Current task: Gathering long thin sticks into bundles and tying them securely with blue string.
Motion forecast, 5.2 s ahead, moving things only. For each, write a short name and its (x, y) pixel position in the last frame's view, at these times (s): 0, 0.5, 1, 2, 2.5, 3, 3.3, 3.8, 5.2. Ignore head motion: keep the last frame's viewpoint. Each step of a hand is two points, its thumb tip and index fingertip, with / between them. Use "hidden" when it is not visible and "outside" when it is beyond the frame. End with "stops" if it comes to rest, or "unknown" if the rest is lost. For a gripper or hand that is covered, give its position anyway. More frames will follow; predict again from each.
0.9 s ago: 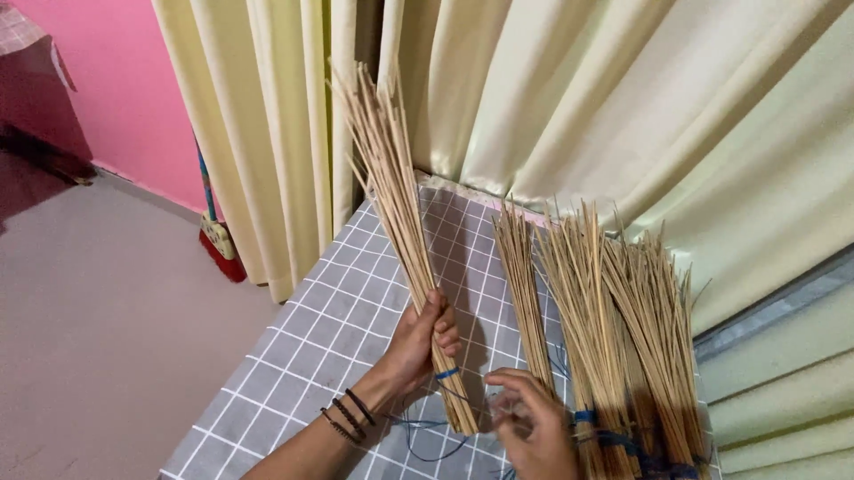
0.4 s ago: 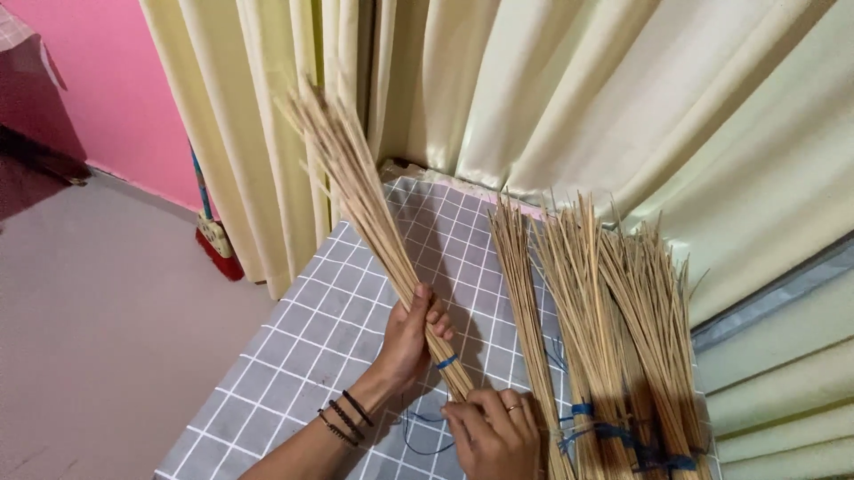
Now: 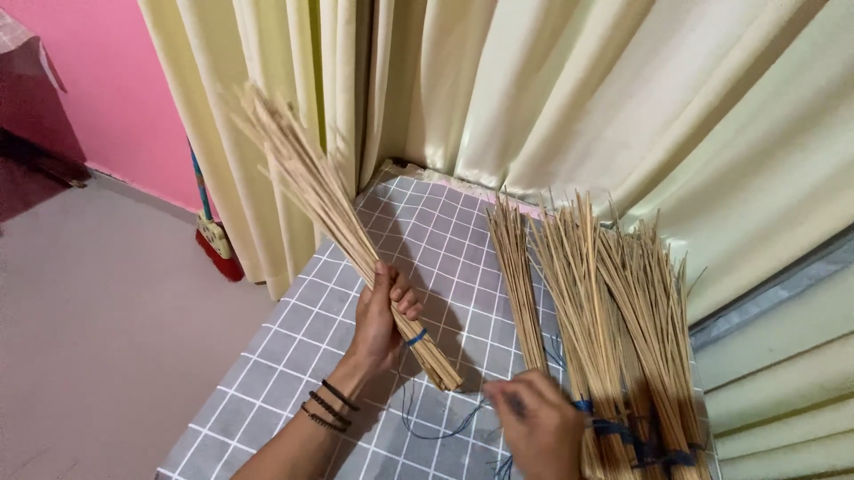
bundle of long thin sticks: (352, 241) (343, 243) (344, 240) (380, 243) (354, 229) (367, 240) (370, 235) (381, 241) (411, 261)
blue string: (470, 415) (452, 428) (463, 404) (455, 404) (457, 411) (459, 412) (455, 410) (436, 422) (489, 424)
left hand: (382, 264)/(393, 286) (372, 262)/(386, 277) (372, 259)/(386, 280) (417, 283)/(418, 303) (400, 272)/(402, 293) (390, 267)/(398, 286) (404, 274)/(409, 295) (428, 292)/(427, 319) (425, 290)/(411, 307)
right hand: (486, 392)/(490, 389) (483, 479)/(493, 477) (622, 477)/outside (466, 394)/(459, 394) (479, 445)/(479, 455) (531, 411)/(530, 422) (560, 374)/(576, 346) (443, 403)/(449, 373) (549, 427)/(572, 441)

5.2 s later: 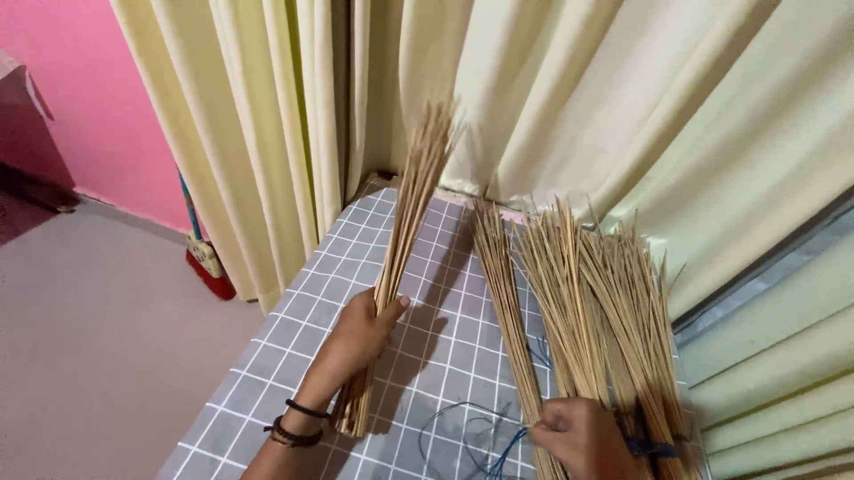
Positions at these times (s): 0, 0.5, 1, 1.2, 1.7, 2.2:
bundle of long thin sticks: (392, 271) (364, 301) (367, 314) (370, 319) (372, 320) (365, 313)
left hand: (407, 299)/(394, 315) (350, 329)/(350, 327) (393, 334)/(345, 337) (390, 340)/(343, 309) (385, 348)/(362, 305) (374, 345)/(355, 304)
right hand: (537, 429)/(559, 442) (513, 428)/(532, 440) (499, 427)/(517, 440) (498, 427)/(515, 440) (493, 431)/(508, 445) (483, 438)/(496, 451)

